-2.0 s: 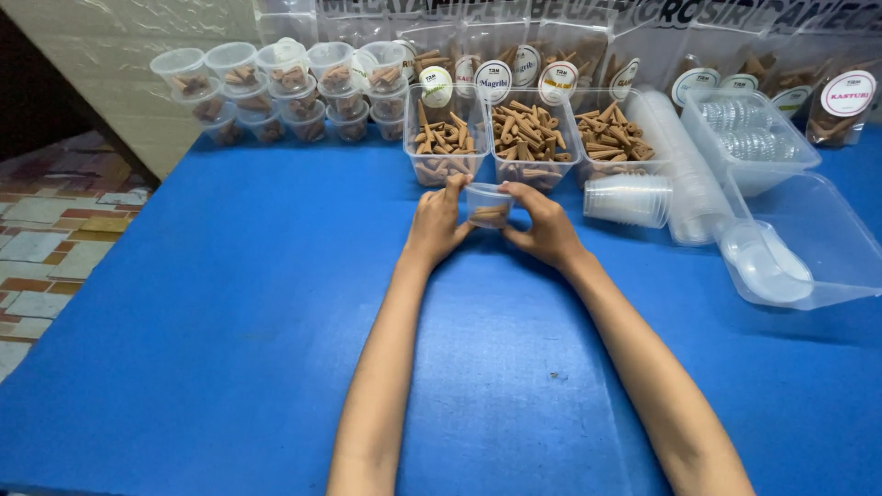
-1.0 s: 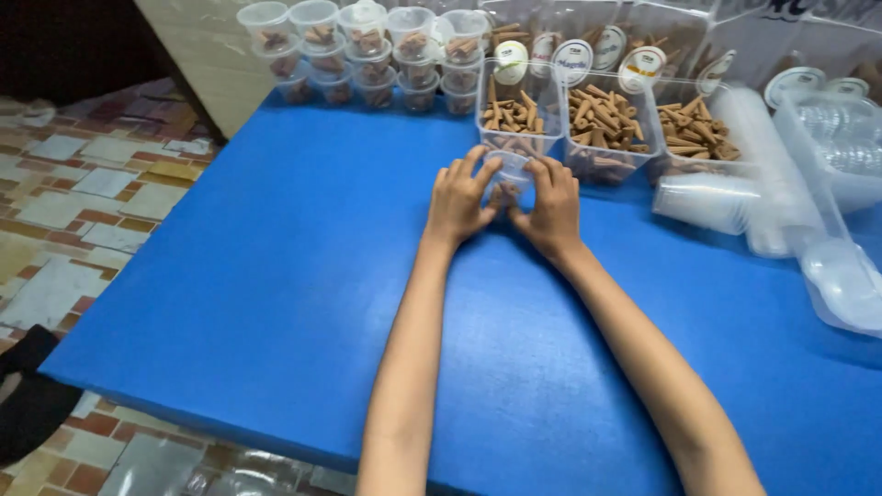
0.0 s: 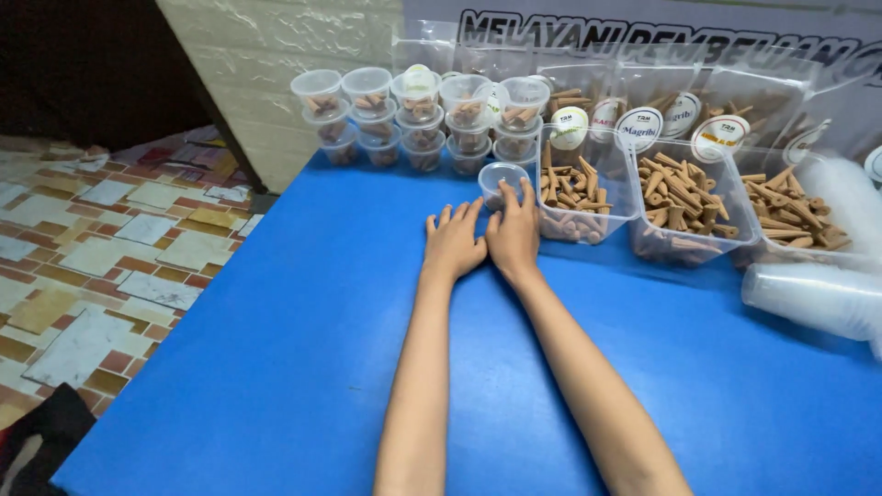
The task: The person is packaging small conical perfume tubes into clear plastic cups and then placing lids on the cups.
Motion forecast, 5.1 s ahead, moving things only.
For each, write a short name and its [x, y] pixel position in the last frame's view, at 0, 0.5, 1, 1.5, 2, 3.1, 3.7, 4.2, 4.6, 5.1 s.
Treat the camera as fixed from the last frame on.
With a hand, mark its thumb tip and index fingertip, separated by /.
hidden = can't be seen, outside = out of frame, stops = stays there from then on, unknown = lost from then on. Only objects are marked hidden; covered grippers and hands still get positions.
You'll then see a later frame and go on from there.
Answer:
small open clear plastic cup: [754, 285] [754, 285] [754, 285] [754, 285] [754, 285] [709, 271] [576, 253] [577, 251] [579, 254] [575, 258]
left hand: [479, 241]/[481, 201] [495, 259]/[501, 234] [606, 305]/[600, 278] [635, 309]/[620, 273] [717, 314]/[732, 255] [686, 299]/[694, 245] [570, 284]/[548, 241] [573, 282]/[550, 239] [581, 286]/[545, 219] [589, 286]/[557, 243]
right hand: [500, 215]/[501, 183] [499, 234]/[502, 195] [604, 287]/[586, 269] [628, 285]/[620, 271] outside/[867, 205] [750, 245]/[749, 228] [615, 283]/[634, 245] [596, 299]/[610, 245] [602, 280]/[620, 237] [549, 192]/[561, 215]

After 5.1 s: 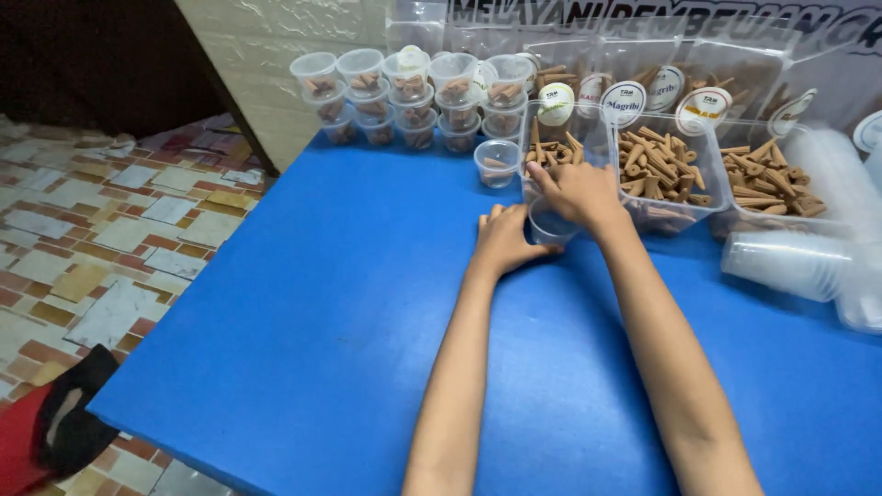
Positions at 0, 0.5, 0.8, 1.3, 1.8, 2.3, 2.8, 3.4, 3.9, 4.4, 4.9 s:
small brown perfume cone: hidden hidden [561, 183] [547, 226] [557, 238] [554, 232] [554, 232] [557, 232] hidden hidden hidden
small brown perfume cone: hidden hidden hidden hidden hidden hidden hidden [556, 206] [552, 224] [560, 227] hidden
right hand: [529, 164]/[545, 187] [537, 159]/[551, 189] [562, 181]/[563, 174] [551, 232]/[543, 230] [544, 163]/[553, 167] [525, 163]/[557, 204] [515, 162]/[564, 182] [522, 159]/[541, 212] [542, 197]/[544, 231] [559, 147]/[565, 177] [529, 161]/[579, 184]

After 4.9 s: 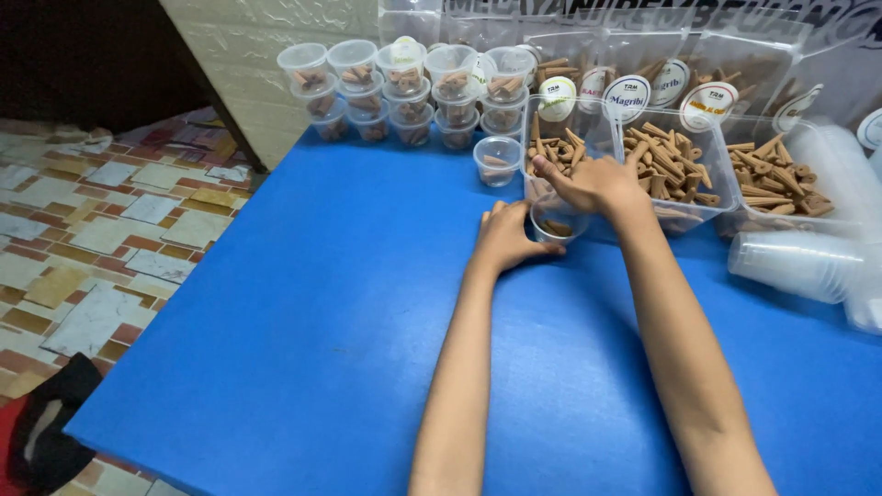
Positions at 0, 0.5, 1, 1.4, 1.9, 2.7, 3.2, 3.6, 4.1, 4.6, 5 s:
small open clear plastic cup: [557, 220] [556, 222] [557, 220] [560, 218] [559, 219] [562, 218] [587, 233] [570, 227] [565, 223] [568, 220] [591, 228]
small brown perfume cone: hidden hidden hidden hidden hidden [559, 180] [590, 238] hidden hidden hidden hidden
left hand: [566, 255]/[540, 217] [566, 254]/[541, 216] [565, 253]/[541, 216] [565, 254]/[539, 218] [567, 252]/[542, 214] [564, 255]/[542, 216] [591, 267]/[571, 232] [575, 260]/[554, 224] [576, 255]/[553, 218] [572, 254]/[548, 218] [593, 260]/[572, 223]
right hand: [530, 158]/[579, 180] [511, 162]/[571, 179] [528, 165]/[572, 203] [545, 173]/[566, 191] [530, 160]/[563, 186] [554, 167]/[563, 204] [590, 229]/[600, 250] [578, 183]/[575, 178] [518, 154]/[537, 191] [527, 134]/[549, 190] [591, 175]/[597, 202]

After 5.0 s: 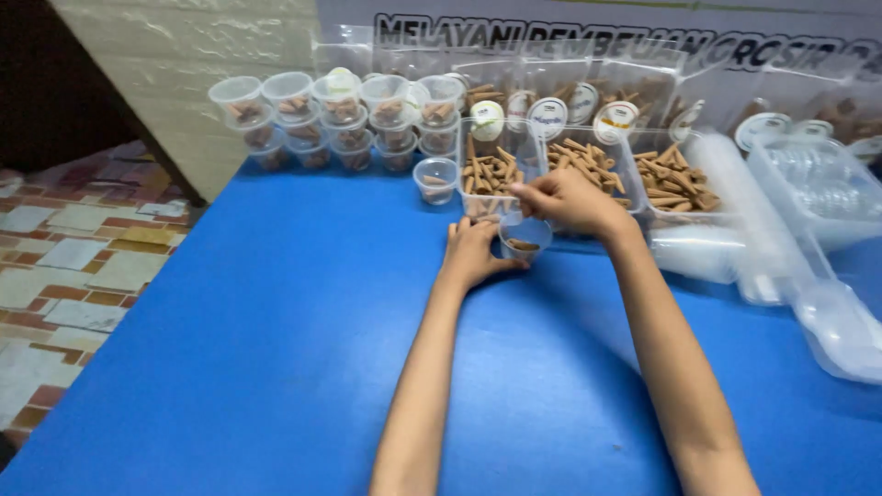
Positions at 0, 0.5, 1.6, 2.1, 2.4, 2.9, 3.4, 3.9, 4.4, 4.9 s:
small open clear plastic cup: [524, 238] [611, 250] [634, 243] stops
round clear plastic lid: hidden hidden outside [599, 247] [591, 267] stops
small brown perfume cone: [517, 192] [604, 257] hidden hidden hidden hidden hidden hidden hidden hidden
left hand: [530, 268]/[508, 235] [576, 283]/[563, 257] [580, 277]/[569, 255] [573, 239]/[573, 220] [590, 250]/[592, 238] [585, 245]/[594, 242] [576, 244]/[579, 241] [575, 246]/[580, 242] [583, 248]/[586, 243] [587, 247]/[588, 236]
right hand: [517, 191]/[526, 215] [602, 260]/[595, 250] [871, 178]/outside [619, 229]/[623, 226] [596, 250]/[599, 243] [598, 251]/[598, 243] [593, 249]/[592, 245] [596, 247]/[591, 244] [598, 248]/[592, 246] [601, 244]/[601, 247]

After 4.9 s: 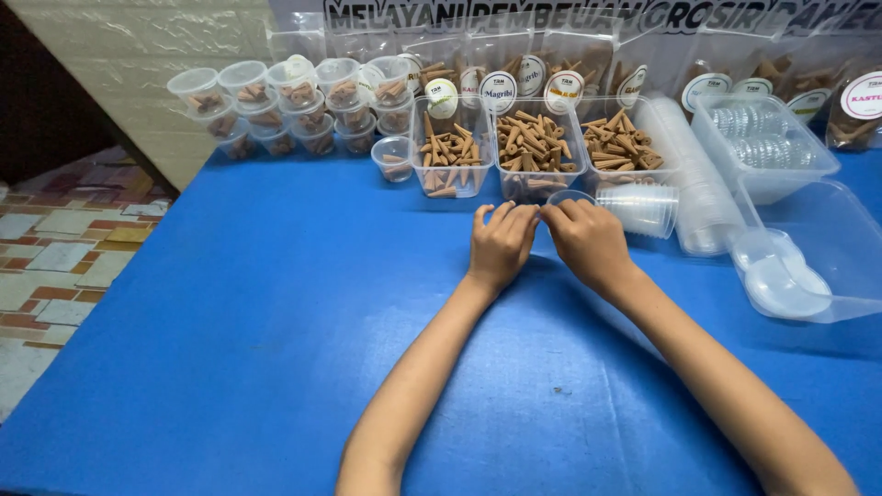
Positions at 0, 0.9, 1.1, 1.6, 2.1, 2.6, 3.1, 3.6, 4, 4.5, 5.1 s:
left hand: [537, 217]/[537, 206] [529, 221]/[530, 214] [523, 222]/[520, 220] [524, 220]/[522, 213] [530, 221]/[531, 210] [523, 220]/[524, 203] [525, 215]/[524, 208] [530, 217]/[532, 209] [524, 215]/[525, 210] [526, 216]/[525, 213] [523, 212]/[526, 199]

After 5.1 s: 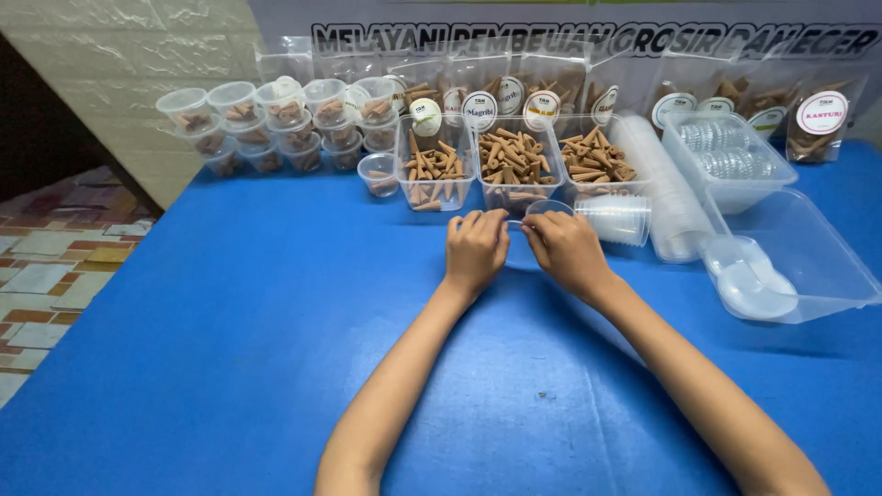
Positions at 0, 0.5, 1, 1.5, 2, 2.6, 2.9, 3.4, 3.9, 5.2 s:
left hand: [504, 225]/[507, 212] [504, 227]/[507, 219] [511, 232]/[515, 223] [508, 235]/[512, 229] [508, 229]/[505, 226] [505, 231]/[506, 220] [510, 231]/[512, 226] stops

